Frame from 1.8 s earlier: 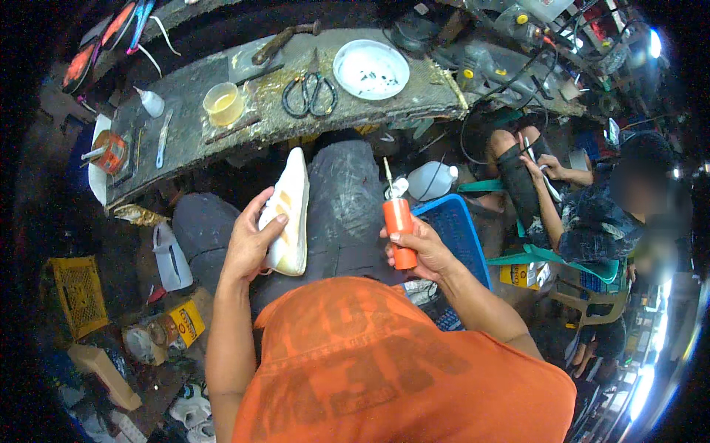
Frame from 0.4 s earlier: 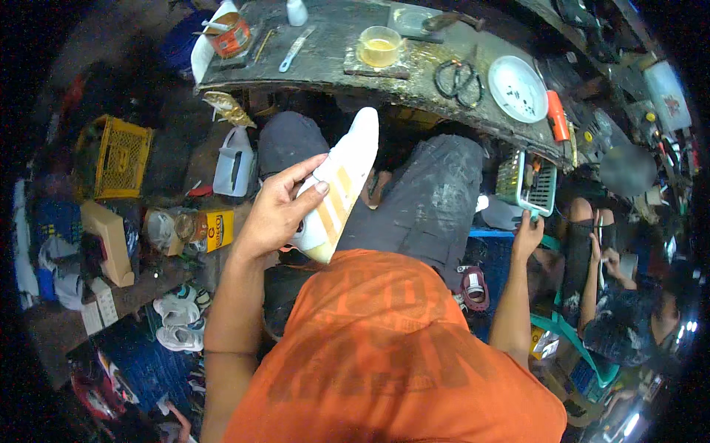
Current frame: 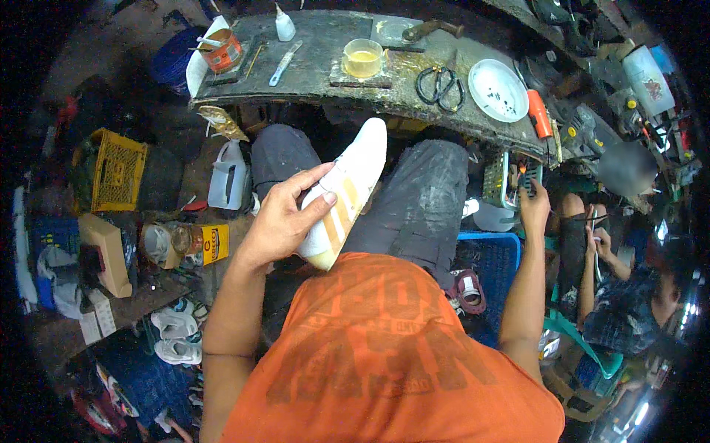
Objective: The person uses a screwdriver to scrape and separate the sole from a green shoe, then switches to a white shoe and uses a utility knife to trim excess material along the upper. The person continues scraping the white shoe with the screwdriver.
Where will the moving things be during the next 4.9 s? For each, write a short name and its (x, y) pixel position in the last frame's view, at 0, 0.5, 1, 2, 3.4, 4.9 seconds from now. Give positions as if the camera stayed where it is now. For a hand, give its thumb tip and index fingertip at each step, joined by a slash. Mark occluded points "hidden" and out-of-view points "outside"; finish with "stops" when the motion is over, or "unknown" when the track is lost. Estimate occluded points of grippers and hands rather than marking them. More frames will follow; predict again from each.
white sneaker with tan stripes: (345, 196) (338, 202) (366, 227) (354, 222) (332, 191) (365, 186)
orange and black utility knife: (525, 181) (526, 176) (523, 180) (534, 202) (362, 215) (456, 160)
left hand: (334, 196)/(333, 169) (326, 202)/(324, 174) (360, 246)/(368, 194) (318, 245)/(334, 205) (331, 210)/(307, 157) (325, 139)/(342, 132)
right hand: (522, 189)/(533, 179) (527, 175)/(530, 177) (522, 187)/(528, 184) (543, 204)/(526, 189) (379, 246)/(369, 203) (437, 138)/(431, 120)

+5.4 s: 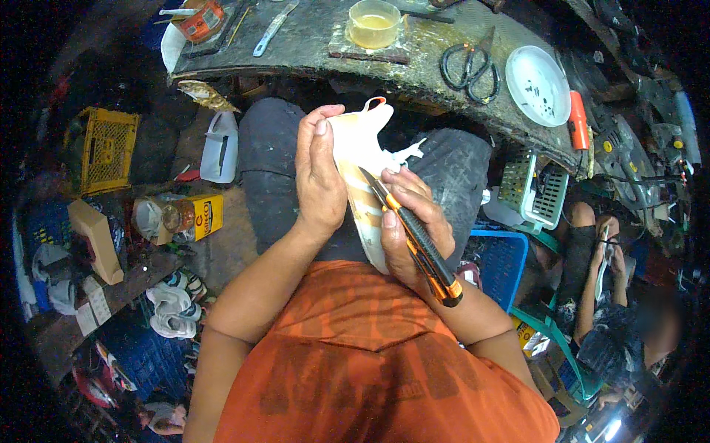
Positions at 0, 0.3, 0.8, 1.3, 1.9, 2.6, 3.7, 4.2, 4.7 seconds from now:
orange and black utility knife: (415, 238) (414, 237) (409, 239) (410, 242) (411, 247) (411, 253) (410, 257) (410, 261) (419, 266)
right hand: (383, 213)/(391, 188) (381, 211)/(389, 189) (377, 211)/(385, 190) (375, 213)/(384, 191) (379, 217)/(387, 198) (380, 221)/(386, 203) (383, 225)/(387, 206) (380, 228)/(384, 212) (389, 235)/(394, 219)

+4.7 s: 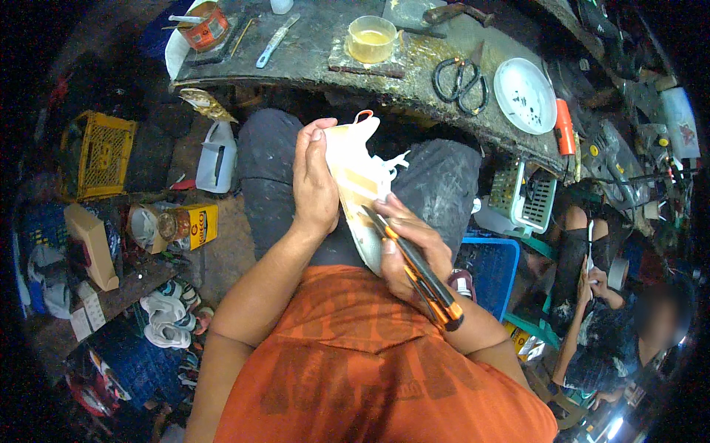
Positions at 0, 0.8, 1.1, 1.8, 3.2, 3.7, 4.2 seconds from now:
white sneaker with tan stripes: (359, 188) (365, 211) (383, 207) (389, 211) (387, 204) (387, 199) (385, 195)
orange and black utility knife: (415, 267) (434, 275) (446, 273) (457, 285) (441, 281) (441, 272) (438, 267)
left hand: (313, 133)/(334, 125) (342, 181)/(351, 143) (379, 203)/(358, 123) (374, 230)/(381, 158) (371, 216)/(375, 152) (372, 205)/(373, 148) (370, 198)/(369, 141)
right hand: (386, 239)/(391, 223) (403, 247)/(417, 224) (415, 240)/(433, 214) (423, 248)/(437, 223) (406, 242)/(421, 223) (405, 234)/(421, 218) (404, 231)/(417, 209)

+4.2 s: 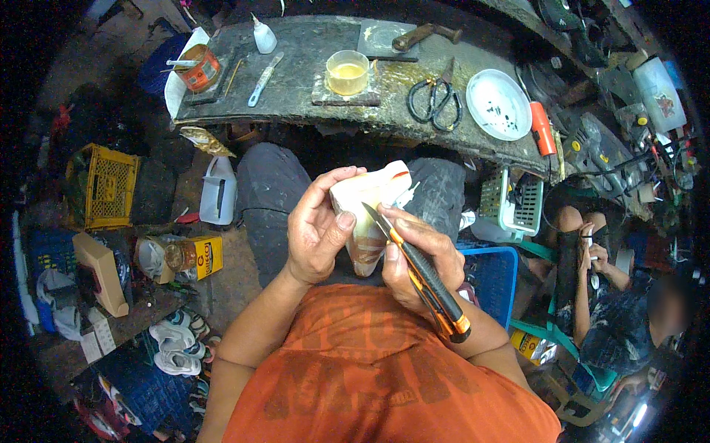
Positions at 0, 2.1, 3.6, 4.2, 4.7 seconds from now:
white sneaker with tan stripes: (367, 214) (359, 209) (352, 238) (368, 243) (372, 245)
orange and black utility knife: (419, 274) (410, 284) (433, 246) (469, 294) (471, 309)
left hand: (353, 217)/(350, 167) (336, 206)/(338, 161) (384, 297)/(332, 181) (384, 265)/(374, 194) (387, 272)/(379, 196)
right hand: (386, 245)/(394, 224) (380, 254)/(386, 240) (417, 239)/(407, 200) (432, 268)/(443, 243) (432, 284)/(448, 266)

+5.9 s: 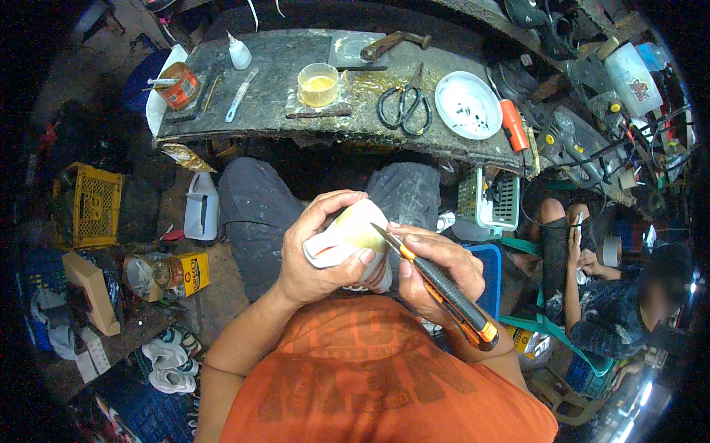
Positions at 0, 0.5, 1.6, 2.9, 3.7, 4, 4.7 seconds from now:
left hand: (365, 255)/(354, 197) (363, 251)/(351, 195) (361, 224)/(348, 177) (348, 210)/(341, 176) (344, 209)/(338, 175) stops
right hand: (402, 261)/(408, 236) (398, 257)/(405, 240) (398, 243)/(407, 220) (393, 243)/(401, 219) (393, 256)/(405, 234) (394, 255)/(404, 237) (398, 262)/(405, 245)

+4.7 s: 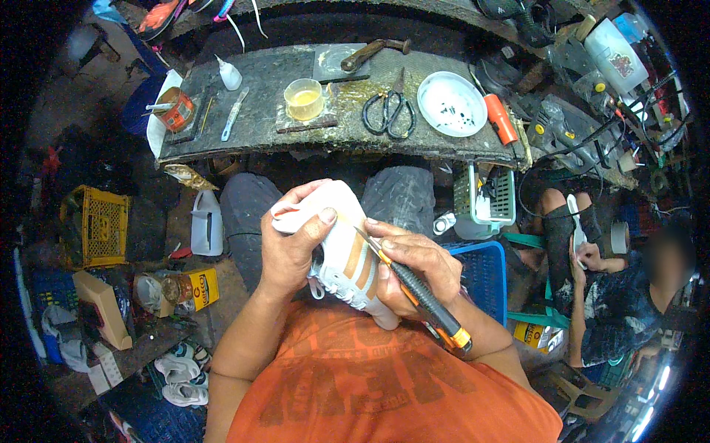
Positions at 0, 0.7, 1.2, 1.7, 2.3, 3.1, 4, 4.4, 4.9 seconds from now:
orange and black utility knife: (415, 289) (416, 277) (403, 280) (399, 279) (395, 287) (415, 294) (402, 298) (394, 303) (394, 306)
left hand: (327, 214)/(325, 184) (317, 218)/(332, 191) (334, 235)/(322, 192) unknown
right hand: (384, 260)/(388, 242) (379, 254)/(386, 229) (373, 256)/(377, 234) (364, 256)/(370, 234) (363, 261)/(368, 243) (375, 264)/(385, 245) (371, 274)/(376, 253) (364, 280)/(368, 260) (364, 281)/(370, 264)

